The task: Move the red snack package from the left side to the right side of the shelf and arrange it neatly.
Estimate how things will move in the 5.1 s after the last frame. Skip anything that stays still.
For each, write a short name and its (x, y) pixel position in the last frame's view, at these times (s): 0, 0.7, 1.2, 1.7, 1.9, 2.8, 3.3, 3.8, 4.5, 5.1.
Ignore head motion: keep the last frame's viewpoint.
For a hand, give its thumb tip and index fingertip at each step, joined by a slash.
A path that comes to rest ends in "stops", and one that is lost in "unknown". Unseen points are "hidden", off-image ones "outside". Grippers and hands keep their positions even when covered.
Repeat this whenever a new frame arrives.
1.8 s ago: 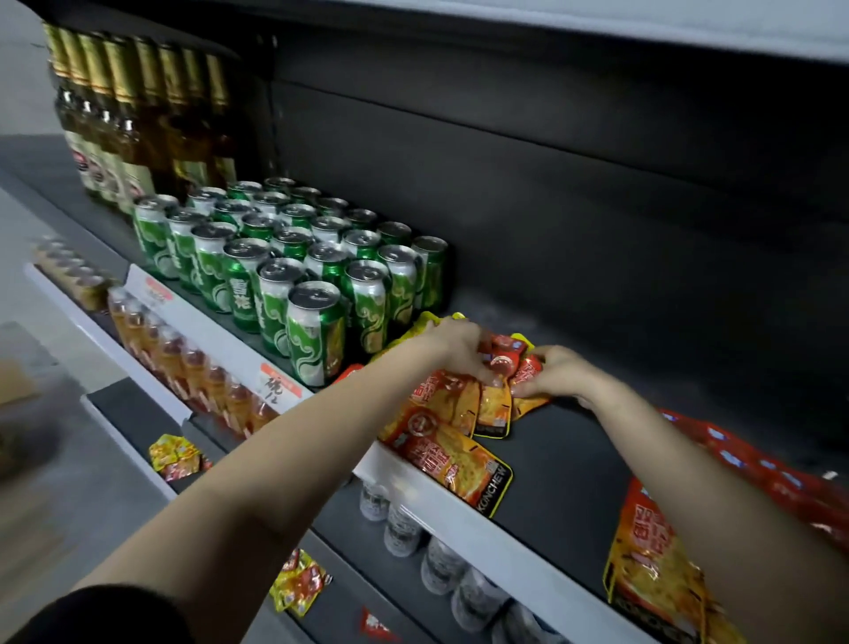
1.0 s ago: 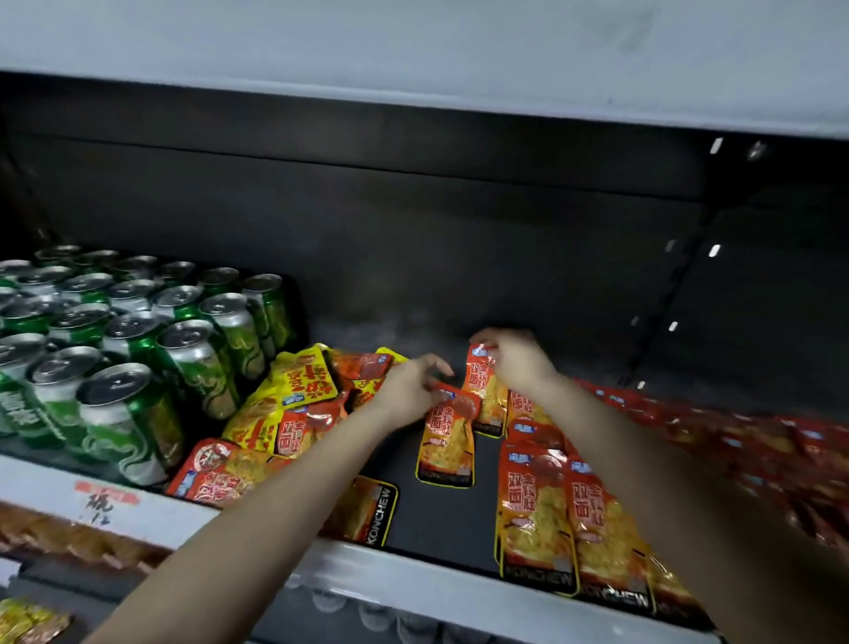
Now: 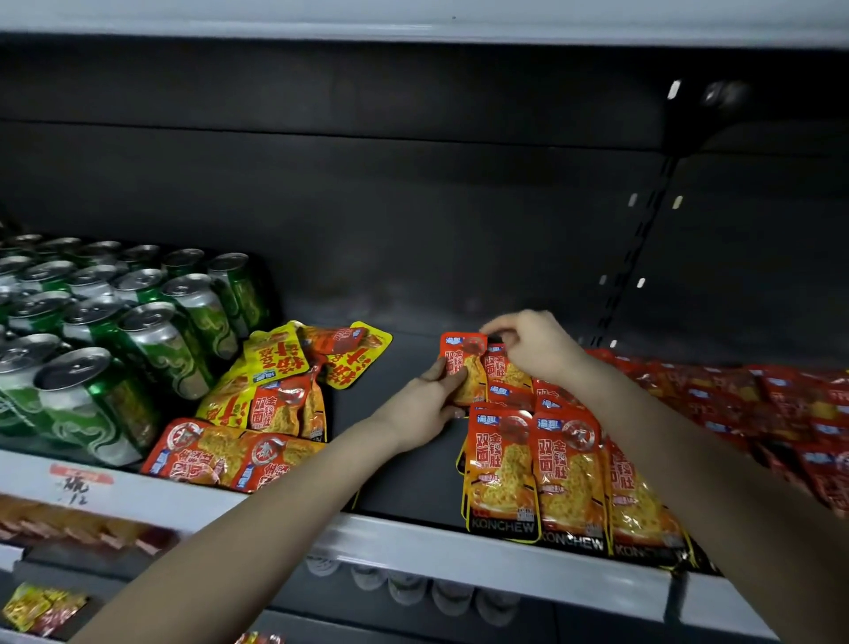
red snack packet: (464, 367) (445, 373) (445, 373) (445, 373) (445, 373) hidden hidden hidden hidden hidden
red snack packet: (318, 341) (325, 344) (326, 350) (384, 339) (430, 353) (451, 353) (463, 352) stops
red snack packet: (281, 462) (281, 462) (281, 462) (281, 462) (281, 462) (438, 399) (469, 334) (439, 380) (453, 417) (449, 383)
red snack packet: (281, 405) (281, 405) (281, 405) (281, 405) (281, 405) (281, 405) (281, 405) (281, 405) (281, 405) (263, 423)
left hand: (461, 407)/(463, 361) (304, 371)/(303, 339) (253, 386)/(232, 357) (344, 357)/(341, 341) (369, 443)/(378, 424) (443, 346)/(439, 344) (433, 348)/(430, 345) (445, 342)/(440, 337) (448, 369)/(428, 355) (268, 394)/(246, 375)
right hand: (509, 330)/(481, 326) (360, 350)/(341, 345) (318, 366)/(313, 354) (401, 308)/(392, 287) (446, 322)/(436, 302) (468, 331)/(454, 327) (489, 355)/(486, 326) (452, 365)/(447, 331) (471, 382)/(475, 351) (289, 405)/(293, 373)

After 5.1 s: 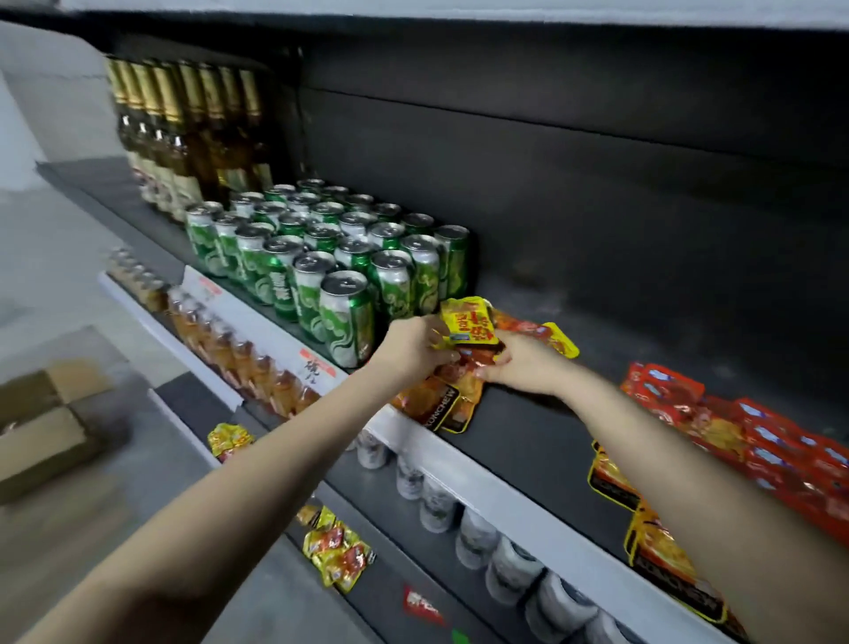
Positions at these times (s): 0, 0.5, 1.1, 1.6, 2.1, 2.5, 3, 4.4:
red snack packet: (464, 376) (498, 361) (664, 471) (663, 481) (663, 481) (663, 481) (663, 481) (741, 541)
red snack packet: (422, 398) (422, 398) (422, 398) (422, 398) (421, 391) (496, 373) (661, 482) (636, 492)
left hand: (459, 354)/(444, 331) (493, 330)/(483, 312) (620, 446)/(605, 435) (541, 389)/(537, 387) (389, 366)/(407, 347) (469, 326)/(466, 313) (650, 427)/(652, 423) (650, 468)/(642, 415)
right hand: (473, 371)/(480, 344) (520, 341)/(506, 318) (664, 428)/(644, 418) (569, 370)/(554, 365) (430, 380)/(427, 384) (503, 386)/(492, 374) (656, 478)/(652, 434) (705, 469)/(677, 412)

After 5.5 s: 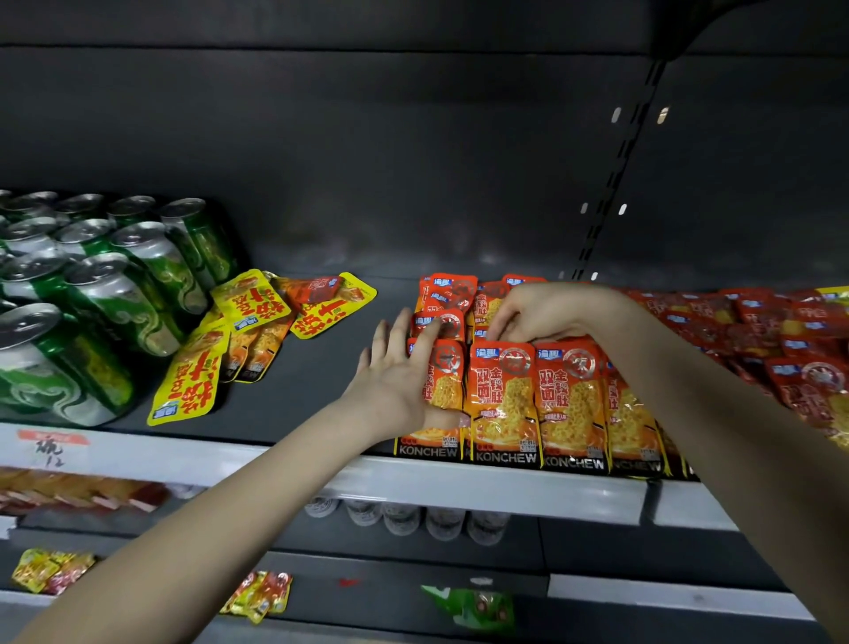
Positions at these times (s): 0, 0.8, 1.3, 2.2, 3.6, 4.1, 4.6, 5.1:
red snack packet: (503, 405) (500, 408) (455, 396) stops
red snack packet: (439, 398) (425, 400) (416, 401) stops
red snack packet: (310, 291) (310, 291) (310, 291) (302, 276) (379, 294) (374, 270) (360, 302) (389, 299)
left hand: (468, 420)/(439, 313) (496, 431)/(489, 341) (394, 349)/(369, 286) (264, 314)/(253, 289) (377, 288)/(364, 274) (352, 303)/(369, 281) (347, 258)/(338, 262) (368, 267)/(376, 259)
right hand: (500, 346)/(483, 349) (485, 322)/(477, 321) (372, 271)/(355, 274) (308, 260)/(310, 257) (390, 237)/(390, 240) (409, 215)/(402, 231) (382, 298)/(370, 276) (423, 257)/(419, 250)

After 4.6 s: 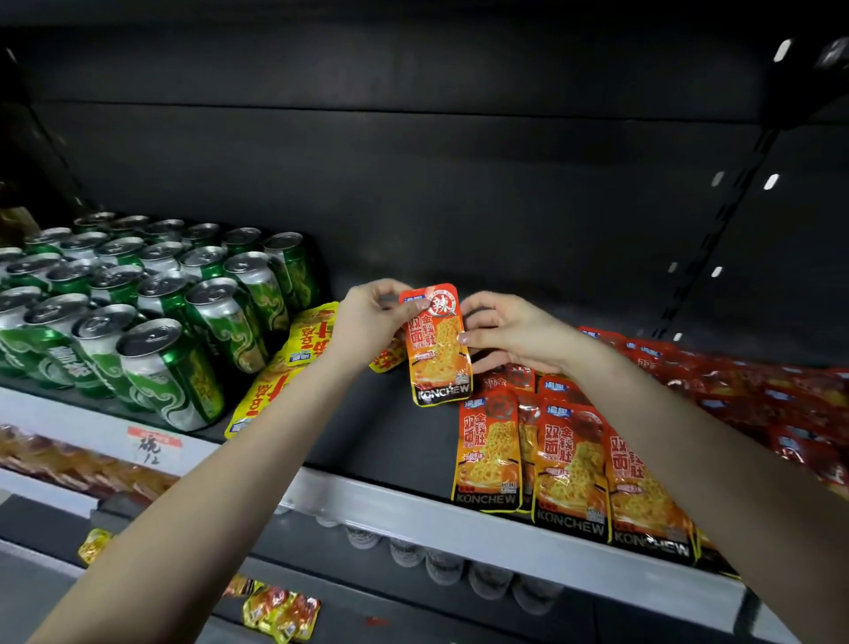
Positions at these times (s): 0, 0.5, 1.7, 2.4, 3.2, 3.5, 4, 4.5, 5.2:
red snack packet: (488, 449) (488, 449) (488, 449) (488, 449) (488, 449) (488, 449) (488, 449) (488, 449) (505, 459)
red snack packet: (436, 344) (459, 340) (466, 342) (466, 342) hidden hidden hidden hidden hidden
red snack packet: hidden hidden (331, 369) (427, 325) (457, 337) stops
red snack packet: hidden hidden (300, 378) (347, 315) (419, 346) (407, 338) (434, 368) (430, 400) (458, 397)
left hand: (428, 300)/(418, 303) (441, 307)/(449, 300) (312, 391)/(281, 372) (304, 306)/(311, 314) (381, 344)/(391, 351) (420, 371)/(446, 373) (406, 388)/(399, 375) (418, 415)/(417, 367) (446, 417)/(448, 360)
right hand: (457, 341)/(447, 318) (497, 303)/(492, 295) (331, 343)/(337, 322) (446, 288)/(432, 265) (446, 289)/(431, 289) (425, 309)/(425, 294) (452, 335)/(454, 327) (441, 424)/(437, 423) (493, 452)/(477, 417)

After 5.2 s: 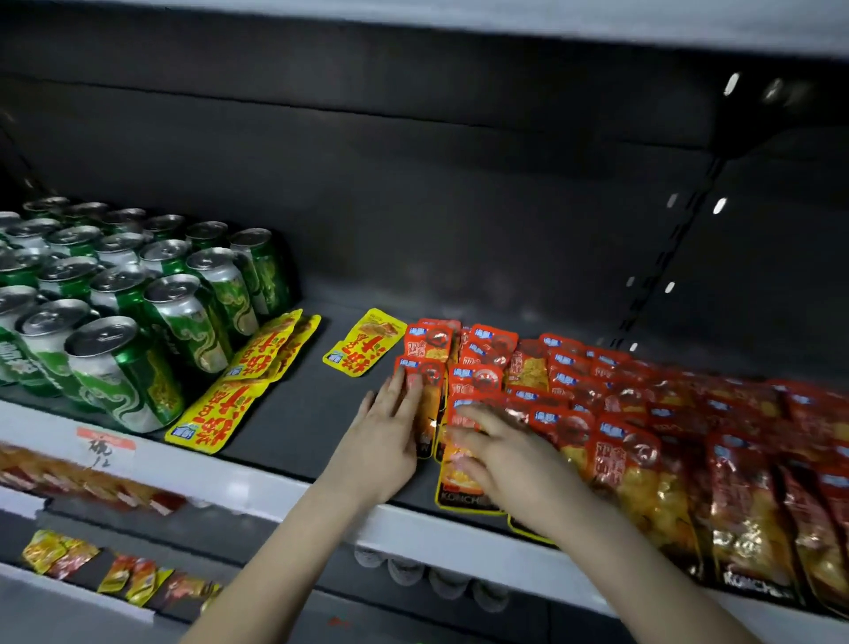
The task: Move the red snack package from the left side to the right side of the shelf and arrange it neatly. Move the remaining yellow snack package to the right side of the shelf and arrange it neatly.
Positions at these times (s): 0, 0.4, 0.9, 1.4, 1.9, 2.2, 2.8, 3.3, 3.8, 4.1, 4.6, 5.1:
red snack packet: (464, 465) (455, 456) (452, 445) (450, 435) (447, 426) (433, 459) hidden hidden hidden hidden hidden hidden
red snack packet: (423, 402) (420, 387) (385, 412) stops
yellow snack packet: (365, 341) (365, 341) (365, 341) (365, 341) (365, 341) (365, 341) (365, 341) (344, 340) (314, 358) (295, 364) (298, 350) (291, 335)
yellow snack packet: (263, 347) (263, 347) (263, 347) (263, 347) (263, 347) (263, 347) (259, 338) (248, 338) (249, 323) (243, 321) (269, 316) (281, 315)
left hand: (410, 421)/(415, 365) (408, 428)/(434, 385) (433, 474)/(485, 423) (464, 465)/(493, 421) (464, 474)/(494, 428) (399, 417)/(430, 376) (227, 412)/(253, 374) (242, 401)/(264, 359) (236, 378)/(255, 324) (222, 379)/(242, 320) (246, 351)/(264, 295) (265, 339)/(264, 349)
right hand: (453, 457)/(441, 422) (459, 452)/(460, 434) (480, 453)/(498, 416) (579, 470)/(594, 425) (590, 482)/(646, 455) (460, 351)/(496, 307) (251, 339)/(269, 317) (326, 369)/(351, 335) (382, 374)/(344, 351) (393, 330)/(350, 338) (378, 297)/(355, 301) (377, 284)/(363, 283)

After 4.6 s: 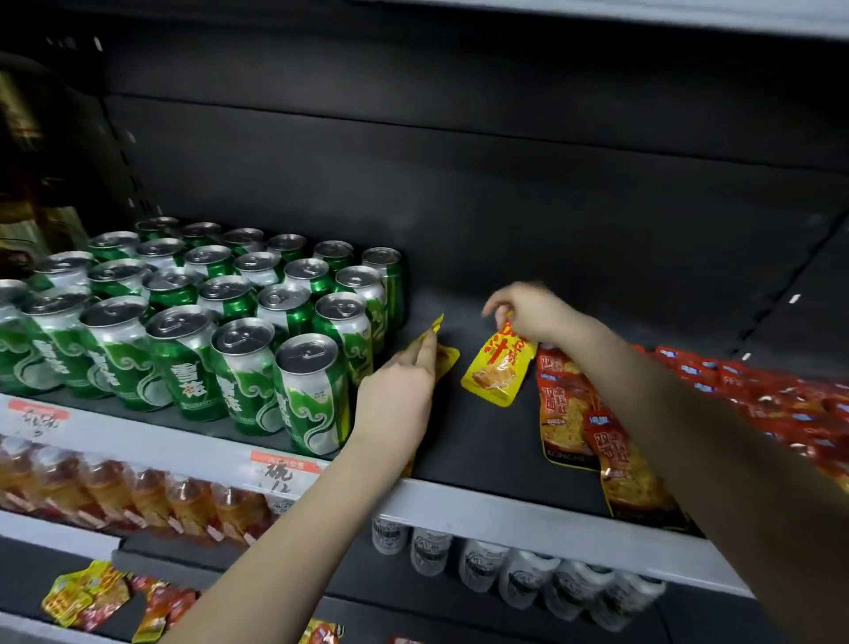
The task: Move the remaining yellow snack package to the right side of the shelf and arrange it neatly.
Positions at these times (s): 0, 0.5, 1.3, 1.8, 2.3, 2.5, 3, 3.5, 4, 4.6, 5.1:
yellow snack packet: (499, 364) (522, 348) (522, 348) (522, 348) (522, 348) (522, 348) (522, 348) (522, 348) (522, 348) (522, 348) hidden
yellow snack packet: (431, 332) (437, 331) (481, 361) (537, 355) (501, 381) (500, 384) (496, 383) (502, 385) (502, 385) hidden hidden
yellow snack packet: (446, 359) (446, 359) (446, 359) (446, 359) (446, 359) (446, 359) (446, 359) (419, 363) (513, 337) (515, 414) hidden
yellow snack packet: (406, 431) (406, 431) (406, 431) (406, 431) (406, 431) (406, 431) (403, 397) (370, 412) (449, 408) (465, 390) (535, 384)
left hand: (414, 368)/(431, 311) (437, 355)/(425, 365) (483, 427)/(479, 429) (481, 314)/(494, 316) (497, 405)/(491, 367) (504, 392)/(510, 358) (409, 425)/(411, 384) (403, 442)/(405, 387) (445, 396)/(406, 327) (445, 373)/(420, 322) (511, 381)/(487, 333)
right hand: (513, 312)/(485, 317) (512, 300)/(492, 299) (486, 371)/(482, 343) (539, 347)/(525, 343) (529, 361)/(531, 355) (519, 380)/(519, 370) (501, 361)/(472, 350) (435, 344)/(430, 335) (543, 348)/(538, 311) (513, 428)/(515, 407) (538, 380)/(533, 371)

